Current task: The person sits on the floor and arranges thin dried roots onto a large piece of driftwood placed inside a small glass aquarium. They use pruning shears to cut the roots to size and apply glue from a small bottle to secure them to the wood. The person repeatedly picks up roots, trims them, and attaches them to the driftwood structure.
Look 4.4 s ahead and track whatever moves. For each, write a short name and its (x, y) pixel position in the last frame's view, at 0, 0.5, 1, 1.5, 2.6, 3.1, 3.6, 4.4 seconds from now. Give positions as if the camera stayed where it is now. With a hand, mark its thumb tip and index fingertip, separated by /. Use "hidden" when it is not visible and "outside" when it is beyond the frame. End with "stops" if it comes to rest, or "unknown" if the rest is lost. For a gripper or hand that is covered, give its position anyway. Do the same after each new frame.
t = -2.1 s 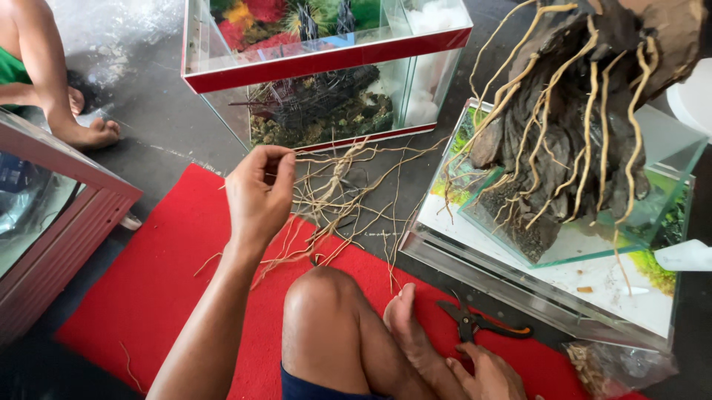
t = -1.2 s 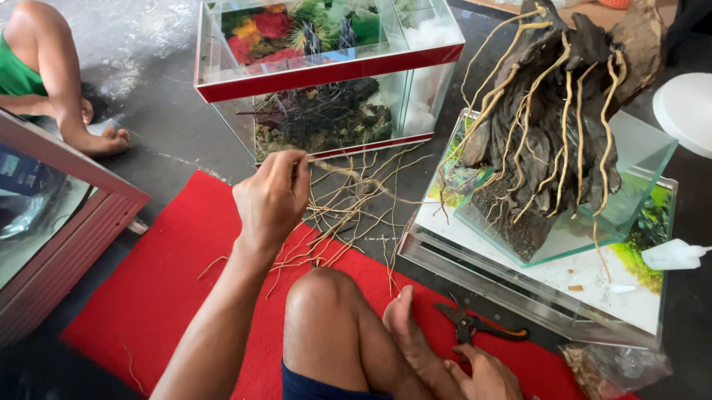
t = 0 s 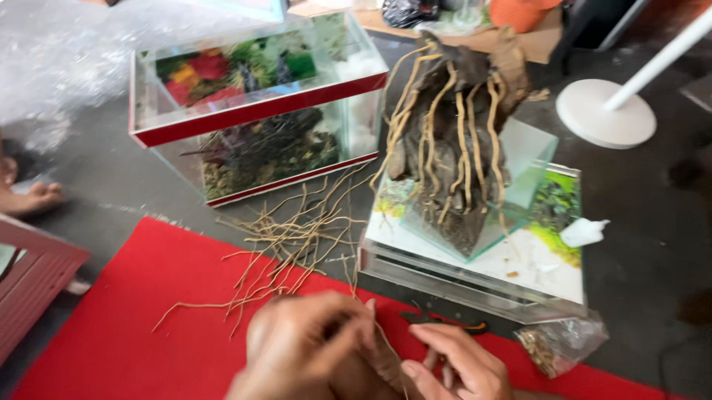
thin curved dried root: (384, 337) (464, 315) (671, 48) outside outside outside outside (531, 7)
left hand: (362, 323)/(370, 319) (428, 362)/(437, 341) (401, 317)/(405, 303) (389, 311)/(392, 304) (393, 319)/(395, 309) stops
right hand: (408, 359)/(416, 329) (461, 357)/(456, 334) (608, 127)/(614, 114) (567, 26)/(576, 25) outside outside (578, 7)/(597, 8) (512, 50)/(517, 44)

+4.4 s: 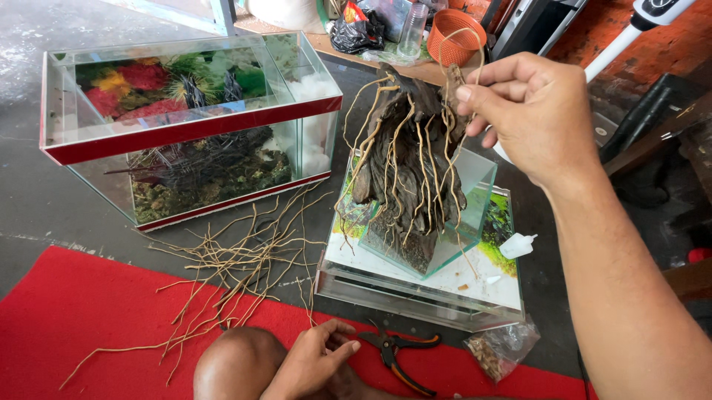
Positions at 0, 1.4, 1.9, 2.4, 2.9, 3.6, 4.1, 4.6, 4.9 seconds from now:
thin curved dried root: (481, 58) (484, 63) (452, 98) (430, 85) (415, 82) (407, 88) (411, 90) (418, 99) (419, 124)
left hand: (357, 346)/(356, 336) (442, 83)/(457, 74) (416, 64)/(424, 47) (387, 67)/(393, 50) (374, 76)/(378, 59) (363, 75)/(370, 52) (368, 65)/(377, 47) (407, 64)/(425, 44) (418, 70)/(439, 58)
right hand: (466, 92)/(469, 87) (463, 99)/(470, 98) (455, 104)/(457, 102) (437, 118)/(437, 112) (425, 129)/(425, 118) (423, 131)/(420, 122) (432, 127)/(416, 121) (435, 131)/(417, 112) (429, 133)/(422, 112)

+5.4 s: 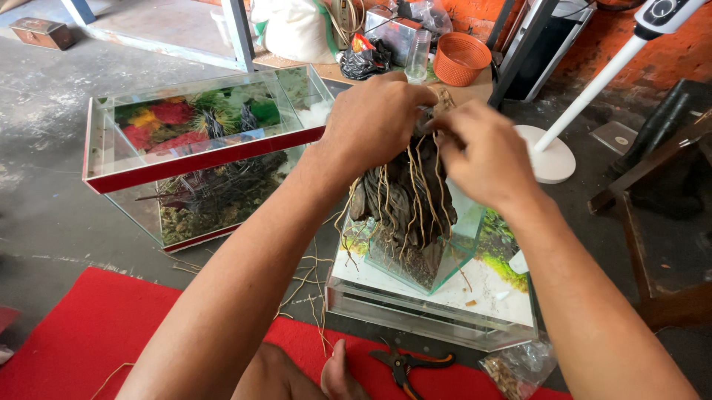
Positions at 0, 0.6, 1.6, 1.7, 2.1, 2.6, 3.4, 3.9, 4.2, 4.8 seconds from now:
thin curved dried root: (409, 150) (412, 153) (414, 109) (416, 108) (421, 114) (421, 102) (409, 95) (402, 121) (403, 123) (410, 139)
left hand: (417, 109)/(432, 108) (422, 125)/(421, 114) (409, 161)/(404, 124) (409, 161)/(407, 126) stops
right hand: (445, 139)/(429, 128) (432, 117)/(423, 100) (442, 114)/(439, 105) (445, 106)/(441, 94) (450, 108)/(446, 103) (448, 85)/(444, 79) (421, 82)/(429, 85) (413, 84)/(421, 85) (432, 99)/(436, 99) (443, 119)/(447, 125)

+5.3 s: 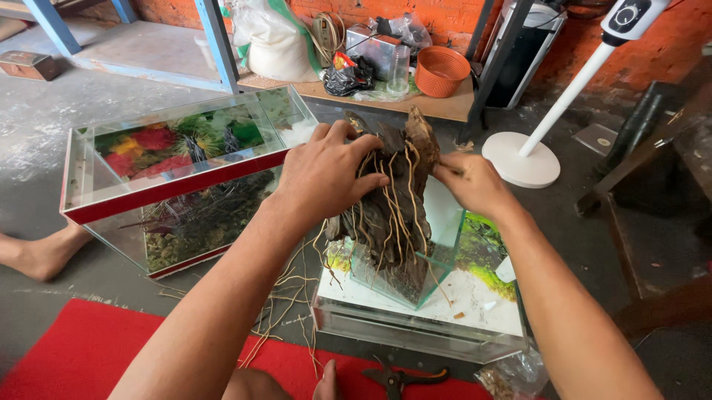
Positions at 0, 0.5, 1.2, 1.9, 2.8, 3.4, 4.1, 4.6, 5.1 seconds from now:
right hand: (429, 167)/(425, 162) (436, 186)/(433, 181) (434, 193)/(429, 179) (433, 169)/(432, 169) (429, 166)/(434, 162) (432, 169)/(434, 168) (434, 169)/(433, 165) (435, 171)/(434, 170) (443, 170)/(442, 164)

